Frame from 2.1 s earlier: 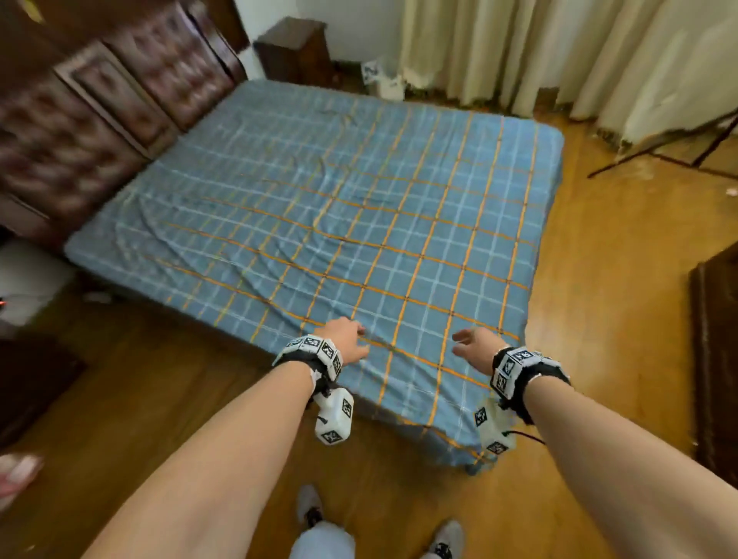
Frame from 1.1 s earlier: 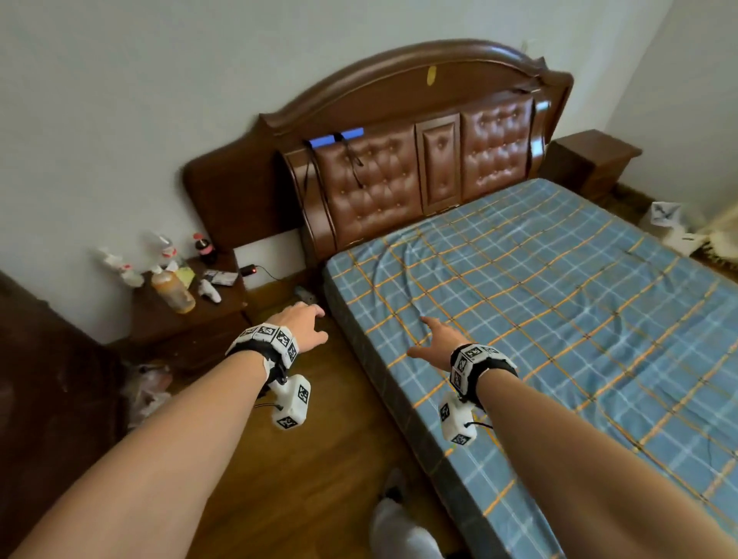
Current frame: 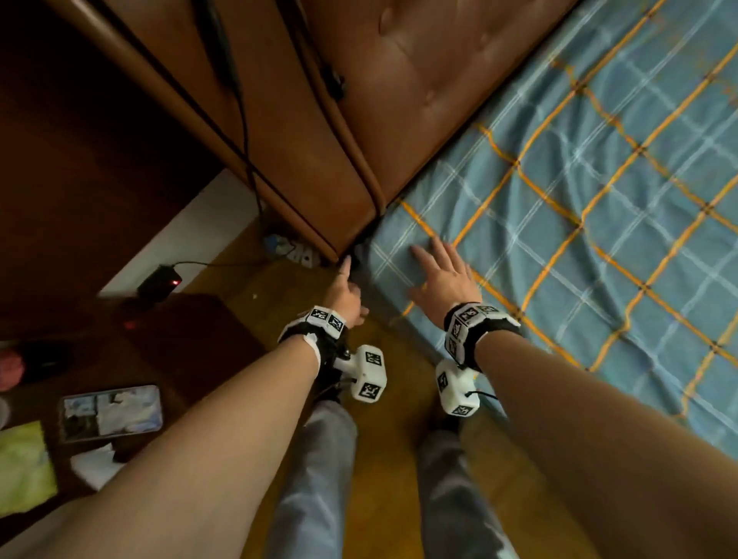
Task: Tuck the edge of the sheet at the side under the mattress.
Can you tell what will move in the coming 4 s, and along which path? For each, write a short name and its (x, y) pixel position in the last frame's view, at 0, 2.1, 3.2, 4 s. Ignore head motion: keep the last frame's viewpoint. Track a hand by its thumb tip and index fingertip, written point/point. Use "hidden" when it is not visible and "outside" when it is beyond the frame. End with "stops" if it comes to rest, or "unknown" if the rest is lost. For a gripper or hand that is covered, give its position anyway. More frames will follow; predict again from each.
blue plaid bed sheet: (600, 207) (480, 308) (466, 306) (496, 308)
left hand: (354, 286)/(348, 258) (373, 283)/(391, 296) (371, 273)/(396, 283) (363, 280)/(353, 251)
right hand: (410, 287)/(418, 245) (439, 368)/(435, 355) (463, 362)/(446, 347) (436, 368)/(420, 360)

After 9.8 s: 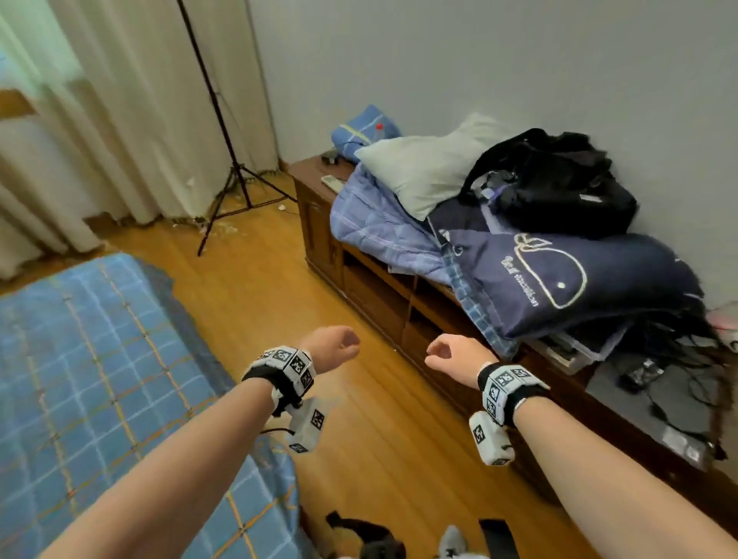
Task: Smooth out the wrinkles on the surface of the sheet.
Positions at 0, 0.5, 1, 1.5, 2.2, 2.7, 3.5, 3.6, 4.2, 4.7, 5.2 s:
blue plaid bed sheet: (92, 386) (92, 386) (92, 386) (92, 386) (92, 386) (92, 386) (97, 287) (104, 292) (120, 279) (123, 283) (125, 284)
left hand: (360, 352)/(359, 347) (250, 243)/(248, 247) (151, 169)/(151, 175) (36, 171)/(37, 180) (43, 187)/(46, 199) (120, 245)/(139, 250) (146, 255)/(147, 254) (148, 260)/(150, 262) (148, 273)/(144, 275) (160, 272)/(151, 276) (156, 264)/(157, 265)
right hand: (424, 365)/(428, 360) (299, 231)/(302, 232) (197, 168)/(199, 171) (46, 159)/(44, 165) (16, 192)/(13, 209) (96, 244)/(94, 253) (121, 253)/(126, 255) (125, 257)/(129, 262) (101, 269)/(116, 267) (102, 270)/(117, 270) (103, 269)/(124, 277)

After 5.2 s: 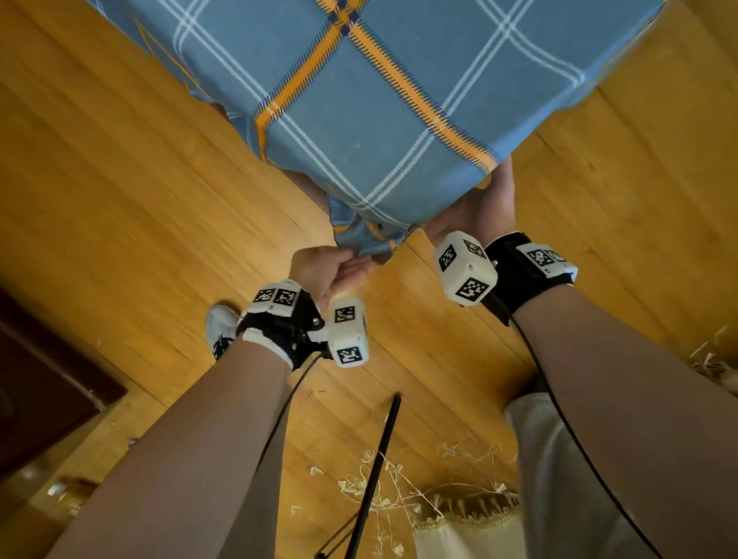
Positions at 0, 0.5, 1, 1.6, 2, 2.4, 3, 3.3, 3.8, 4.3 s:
blue plaid bed sheet: (381, 98) (376, 106) (379, 118) outside outside outside outside outside outside hidden
left hand: (360, 252)/(368, 257) (318, 196)/(362, 192) (293, 205)/(358, 212) unknown
right hand: (496, 136)/(425, 157) (499, 161)/(424, 174) (497, 187)/(435, 208) unknown

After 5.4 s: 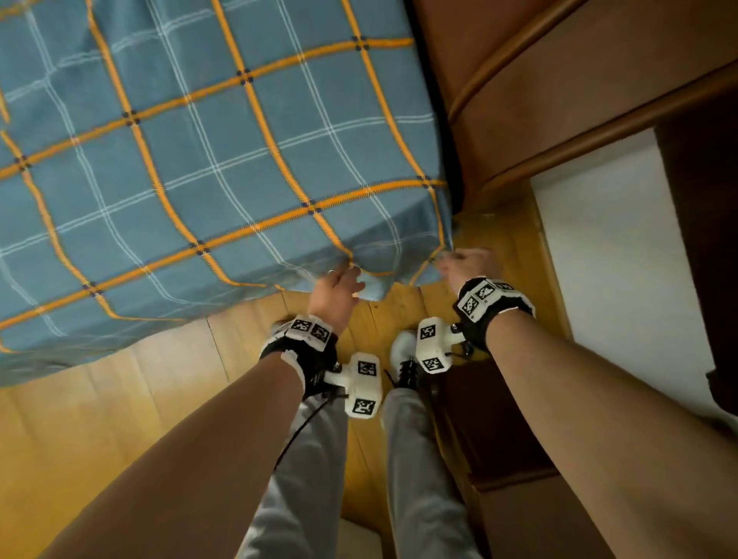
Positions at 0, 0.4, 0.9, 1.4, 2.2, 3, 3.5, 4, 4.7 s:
blue plaid bed sheet: (213, 156) (259, 181) (297, 207) (289, 199) (287, 206) (282, 215) (278, 210) (127, 121) (127, 121)
left hand: (353, 273)/(356, 264) (326, 258)/(347, 254) (323, 245)/(340, 246) (319, 251)/(336, 238) (323, 257)/(337, 250) (323, 258)/(341, 252) (316, 266)/(345, 259) (288, 277)/(316, 273) (63, 78)/(14, 28)
right hand: (442, 259)/(442, 275) (416, 225)/(408, 226) (428, 212)/(401, 219) (415, 237)/(406, 235) (389, 263)/(387, 245) (410, 225)/(386, 224) (409, 227)/(392, 228) (396, 248)/(388, 256) (137, 9)/outside

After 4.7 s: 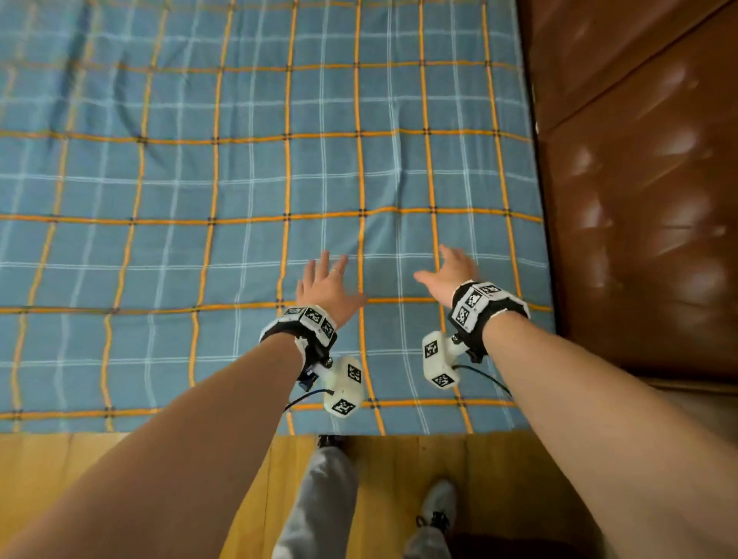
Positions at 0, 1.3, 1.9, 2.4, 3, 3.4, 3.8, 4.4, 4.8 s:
blue plaid bed sheet: (265, 196) (379, 209) (388, 213) (407, 214) (201, 123) stops
left hand: (363, 296)/(341, 256) (473, 328)/(487, 260) (479, 339)/(503, 276) (509, 334)/(533, 271) (511, 298)/(528, 264) (239, 207)/(251, 152) outside unknown
right hand: (417, 273)/(442, 251) (509, 276)/(524, 286) (538, 301)/(539, 306) (537, 309)/(549, 278) (558, 319)/(563, 314) (395, 198)/(428, 166) outside outside outside

